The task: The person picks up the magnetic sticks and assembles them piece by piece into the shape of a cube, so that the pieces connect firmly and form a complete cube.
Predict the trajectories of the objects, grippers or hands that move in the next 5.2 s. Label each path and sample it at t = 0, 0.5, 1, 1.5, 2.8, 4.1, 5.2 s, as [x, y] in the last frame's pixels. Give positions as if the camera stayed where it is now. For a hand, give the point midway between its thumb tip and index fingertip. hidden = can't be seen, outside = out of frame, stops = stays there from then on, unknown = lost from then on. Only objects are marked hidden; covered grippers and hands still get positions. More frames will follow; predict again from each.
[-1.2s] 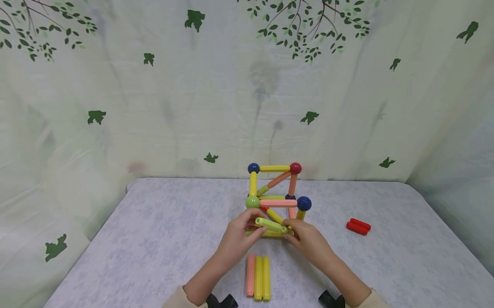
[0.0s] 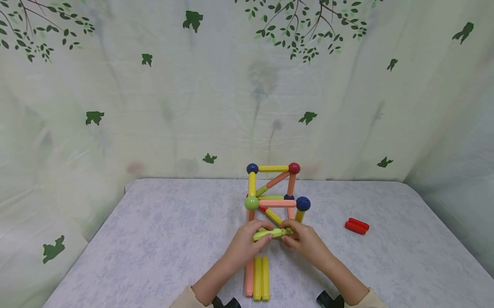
long green stick: [266, 234] [270, 230] [270, 222] [267, 217] [268, 215] [260, 206] hidden
short green stick: [286, 232] [287, 231] [286, 230] [284, 226] [286, 227] [268, 225] hidden
left hand: [267, 232] [264, 222] [258, 211] [252, 209] [249, 203] [250, 185] [246, 202]
right hand: [272, 234] [268, 232] [268, 227] [267, 224] [290, 204] [300, 192] [287, 202]

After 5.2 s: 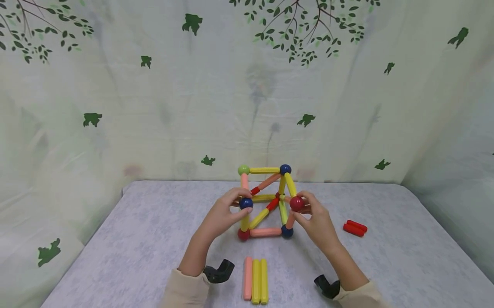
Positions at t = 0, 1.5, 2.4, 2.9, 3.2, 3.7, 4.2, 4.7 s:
long yellow stick: [264, 281] [268, 268] [271, 205] [266, 204] stops
long pink stick: [249, 278] [249, 278] [249, 278] [249, 278] [249, 278] [249, 278] [239, 278] [238, 249]
short red stick: [354, 230] [354, 230] [354, 230] [354, 230] [354, 230] [354, 230] [351, 231] [339, 216]
left hand: [244, 204] [242, 204] [240, 204] [239, 203] [238, 204] [234, 237] [243, 269] [239, 238]
right hand: [286, 204] [263, 265] [268, 207] [260, 208] [278, 204] [332, 219] [337, 231] [326, 217]

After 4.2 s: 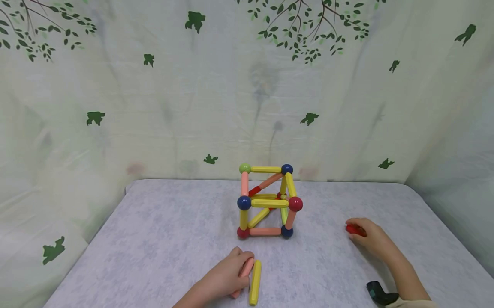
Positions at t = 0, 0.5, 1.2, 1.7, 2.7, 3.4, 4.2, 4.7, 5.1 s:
magnetic stick cube frame: [268, 203] [268, 203] [268, 203] [268, 203] [269, 202] [268, 203] [268, 203] [278, 207] [278, 208]
long yellow stick: [270, 204] [270, 204] [270, 204] [270, 204] [270, 204] [270, 204] [270, 204] [279, 209] [279, 209]
long pink stick: [242, 277] [241, 248] [264, 225] [262, 223] [262, 216] [262, 215] [264, 216] [272, 220] [272, 220]
short red stick: [354, 230] [343, 216] [283, 229] [279, 227] [278, 224] [277, 223] [280, 225] [290, 231] [290, 231]
left hand: [245, 268] [241, 236] [255, 224] [252, 222] [246, 208] [244, 206] [244, 204] [252, 209] [246, 227]
right hand: [340, 230] [329, 216] [271, 231] [264, 230] [260, 221] [261, 222] [287, 205] [298, 212] [333, 210]

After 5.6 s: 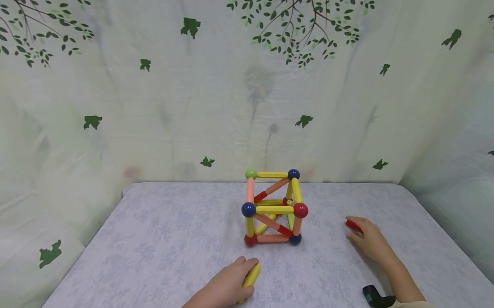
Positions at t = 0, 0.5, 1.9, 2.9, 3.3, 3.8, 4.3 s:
long yellow stick: [251, 279] [252, 262] [272, 174] [263, 184] [269, 181] stops
short red stick: [354, 226] [343, 212] [289, 196] [290, 195] [289, 198] stops
left hand: [251, 277] [251, 255] [260, 166] [257, 178] [257, 168] [257, 168] [249, 176]
right hand: [339, 226] [331, 211] [278, 197] [278, 196] [276, 198] [266, 184] [261, 182]

